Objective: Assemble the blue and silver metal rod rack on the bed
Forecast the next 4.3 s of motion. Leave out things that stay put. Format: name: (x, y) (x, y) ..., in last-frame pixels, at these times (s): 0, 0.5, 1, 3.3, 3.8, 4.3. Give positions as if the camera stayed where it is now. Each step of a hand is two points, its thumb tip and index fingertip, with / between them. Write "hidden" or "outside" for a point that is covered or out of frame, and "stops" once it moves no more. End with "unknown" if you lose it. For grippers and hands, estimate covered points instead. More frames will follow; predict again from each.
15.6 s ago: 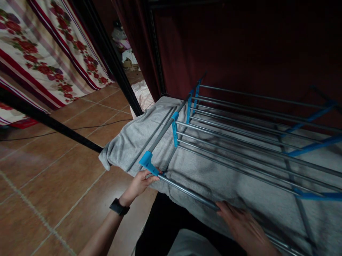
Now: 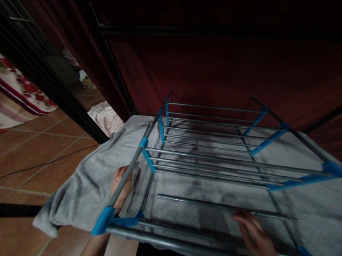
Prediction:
silver metal rod: hidden hidden (102, 151) (231, 253) (219, 236) (208, 242)
right hand: (241, 229)/(232, 220) (232, 221)/(221, 210) (227, 215)/(220, 203) (260, 252)/(251, 245) (278, 236)/(272, 229) (268, 225)/(271, 236)

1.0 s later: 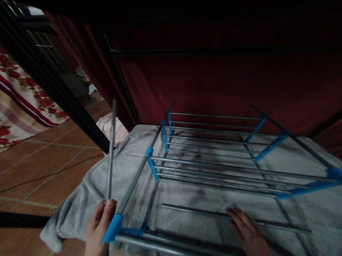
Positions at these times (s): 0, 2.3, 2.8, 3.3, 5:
silver metal rod: (111, 160) outside (228, 250) (216, 255) (231, 247)
right hand: (235, 227)/(227, 214) outside (289, 249)/(283, 242) (278, 236)/(282, 250) (270, 235)/(279, 242)

